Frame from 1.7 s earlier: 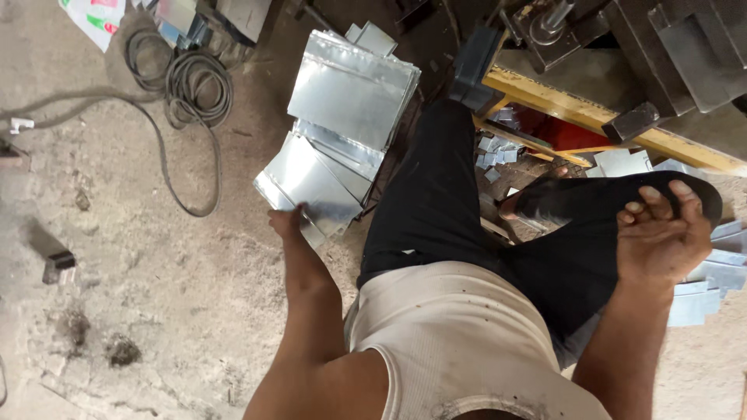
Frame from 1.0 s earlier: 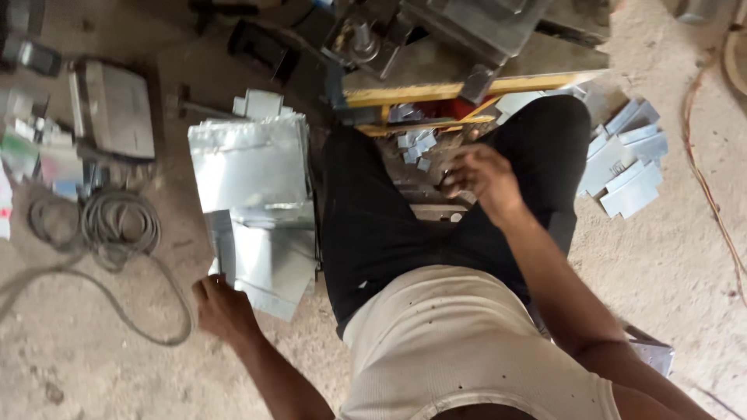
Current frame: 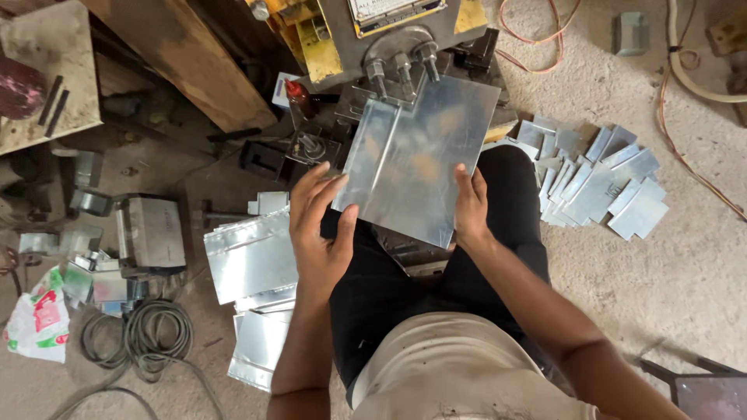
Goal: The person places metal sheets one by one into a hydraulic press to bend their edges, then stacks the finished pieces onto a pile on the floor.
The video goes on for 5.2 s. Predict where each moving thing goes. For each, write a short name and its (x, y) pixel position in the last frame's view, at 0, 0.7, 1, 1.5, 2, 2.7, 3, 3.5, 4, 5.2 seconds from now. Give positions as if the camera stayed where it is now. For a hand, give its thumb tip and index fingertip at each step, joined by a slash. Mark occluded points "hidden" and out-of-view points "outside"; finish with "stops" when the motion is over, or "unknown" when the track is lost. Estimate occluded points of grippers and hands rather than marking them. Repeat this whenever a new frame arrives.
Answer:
ribbed galvanized metal sheet: (417, 160) (423, 162) (435, 206) (445, 152) (448, 146) (433, 194) (407, 179) (412, 164) (428, 182) (444, 134)
left hand: (355, 205)/(343, 179) (320, 187)/(317, 169) (376, 210)/(380, 192) (404, 170)/(386, 159) (406, 154)/(394, 149) (359, 223)/(364, 192) (361, 223)/(352, 195) (368, 204)/(358, 178) (311, 199)/(350, 178) (398, 147)/(396, 142)
right hand: (460, 166)/(451, 160) (459, 169)/(453, 159) (492, 164)/(466, 172) (499, 162)/(500, 150) (501, 146)/(503, 134) (506, 133)/(473, 144) (504, 181)/(457, 172) (449, 164)/(442, 157) (469, 180)/(459, 172) (494, 151)/(485, 141)

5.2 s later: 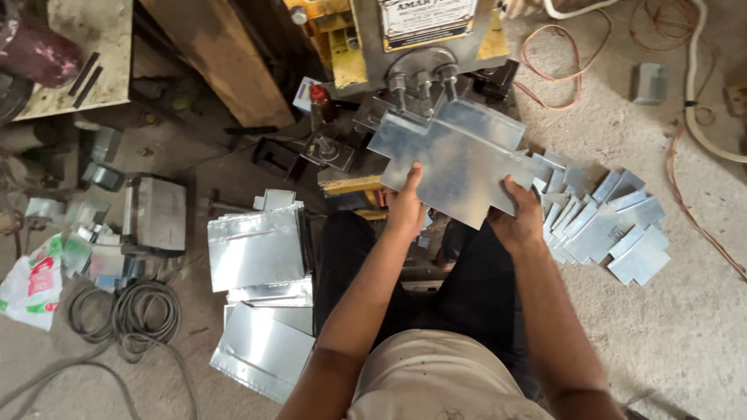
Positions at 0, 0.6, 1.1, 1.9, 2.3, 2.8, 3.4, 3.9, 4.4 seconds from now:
ribbed galvanized metal sheet: (458, 159) (500, 147) (548, 186) (629, 253) stops
ribbed galvanized metal sheet: (256, 249) (256, 249) (256, 249) (239, 272) (243, 282) (243, 227) (353, 248) (418, 201) (422, 179)
left hand: (416, 165)/(413, 160) (415, 168)/(427, 171) (293, 266)/(270, 280) (305, 301)/(293, 271) (261, 298)/(261, 310) (267, 268)/(264, 276) (298, 287)/(286, 275) (344, 208)/(337, 182) (328, 209)/(333, 195)
right hand: (508, 178)/(500, 168) (530, 182)/(518, 162) (611, 211)/(588, 190) (534, 203)/(508, 199) (517, 200)/(490, 202) (483, 223)/(471, 217) (450, 294)/(433, 254) (453, 231)/(450, 217) (455, 199)/(452, 189)

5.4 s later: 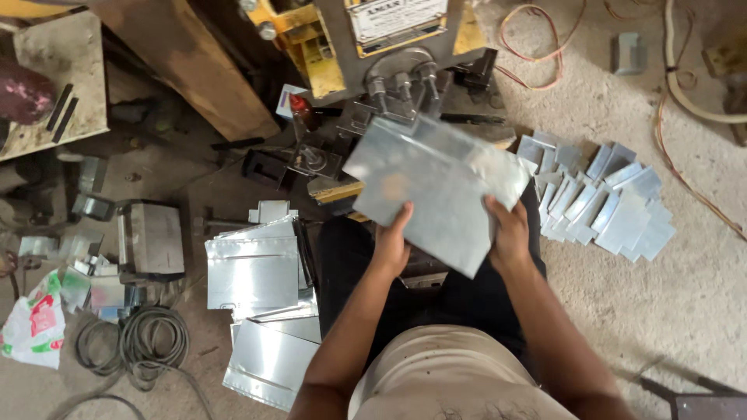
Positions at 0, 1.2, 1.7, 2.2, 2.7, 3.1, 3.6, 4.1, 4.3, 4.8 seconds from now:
ribbed galvanized metal sheet: (438, 190) (452, 195) (422, 208) (422, 177) (422, 169) (430, 207) (422, 195) (442, 156) (445, 158) (480, 168)
left hand: (408, 208)/(411, 201) (359, 209)/(413, 205) (359, 244)/(365, 217) (372, 208)/(370, 189) (373, 201)/(370, 179) (316, 218)/(348, 194) (378, 203)/(377, 193) (406, 170)/(400, 168) (407, 170)/(400, 165) (394, 203)/(403, 199)
right hand: (490, 201)/(487, 190) (510, 175)/(507, 157) (530, 161)/(467, 160) (458, 175)/(450, 169) (463, 168)/(459, 164) (474, 191)/(471, 179) (532, 195)/(479, 178) (494, 175)/(495, 167) (493, 175)/(494, 165) (524, 192)/(519, 176)

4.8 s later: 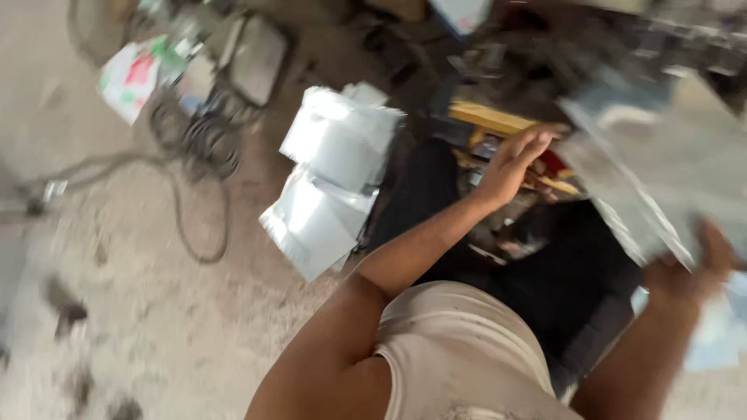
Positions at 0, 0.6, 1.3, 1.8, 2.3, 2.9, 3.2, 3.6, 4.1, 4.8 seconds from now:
ribbed galvanized metal sheet: (659, 163) (688, 218) (724, 289) stops
ribbed galvanized metal sheet: (310, 228) (305, 216) (432, 158) (614, 168) (652, 133) (630, 139) (587, 188) (650, 154) (695, 139) (622, 196)
left hand: (537, 145)/(542, 146) (304, 218)/(302, 224) (355, 148)/(351, 147) (544, 92)/(555, 50) (458, 121)/(474, 117) (474, 102)/(487, 97) (503, 144)/(509, 134) (559, 140)/(541, 125) (588, 120)/(574, 102) (486, 156)/(508, 145)
right hand: (687, 217)/(694, 198) (713, 241)/(691, 243) (604, 246)/(571, 219) (569, 233)/(573, 214) (602, 187)/(605, 169) (588, 192)/(594, 178) (634, 212)/(605, 190) (640, 202)/(635, 188) (688, 187)/(691, 172) (686, 181)/(638, 173)

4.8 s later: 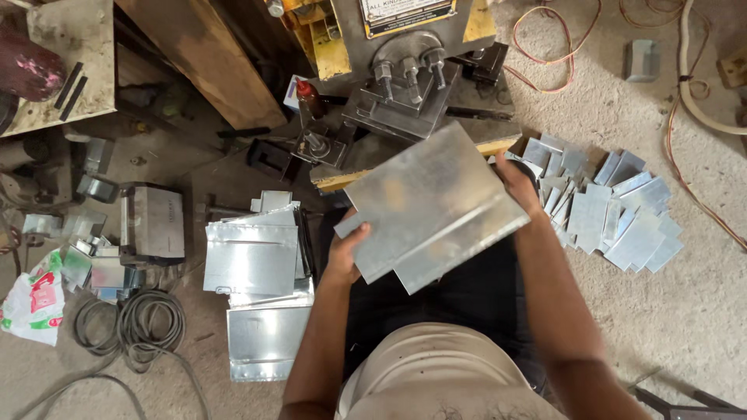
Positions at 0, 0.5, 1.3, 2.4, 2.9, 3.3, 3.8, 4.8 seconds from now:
ribbed galvanized metal sheet: (434, 208) (430, 204) (418, 155) (431, 153) (435, 144) (444, 141) (480, 164) (569, 217)
ribbed galvanized metal sheet: (250, 258) (250, 258) (250, 258) (250, 258) (250, 258) (250, 258) (250, 258) (322, 226)
left hand: (351, 225)/(370, 204) (372, 247)/(367, 229) (374, 186)/(364, 166) (393, 165)/(382, 157) (397, 154)/(384, 149) (405, 145)/(406, 143) (275, 291)/(268, 295) (275, 286)/(271, 269)
right hand: (503, 157)/(478, 166) (520, 225)/(460, 217) (444, 155)/(447, 149) (490, 169)/(470, 162) (494, 156)/(476, 148) (500, 156)/(482, 143) (563, 188)/(535, 172) (441, 253)/(426, 236)

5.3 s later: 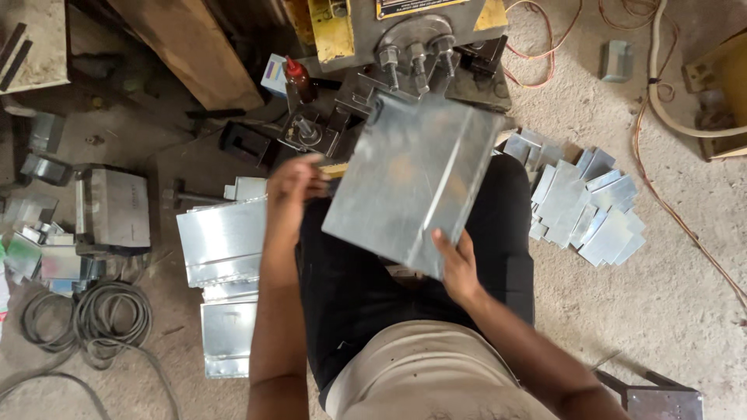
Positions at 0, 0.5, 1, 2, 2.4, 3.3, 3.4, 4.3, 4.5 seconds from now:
ribbed galvanized metal sheet: (414, 183) (412, 156) (403, 220) (445, 148) (441, 147) (424, 209) (420, 202) (418, 154) (413, 152)
left hand: (306, 165)/(322, 161) (280, 163)/(302, 159) (349, 201)/(359, 194) (402, 152)/(389, 142) (400, 150)/(381, 142) (358, 226)/(364, 199) (362, 226)/(361, 196) (358, 178)/(357, 171) (341, 185)/(348, 169)
right hand: (437, 232)/(430, 227) (433, 193)/(425, 190) (456, 230)/(448, 231) (497, 176)/(488, 162) (493, 173)/(481, 163) (512, 150)/(467, 152) (526, 170)/(472, 164) (447, 174)/(452, 154) (442, 171)/(446, 152)

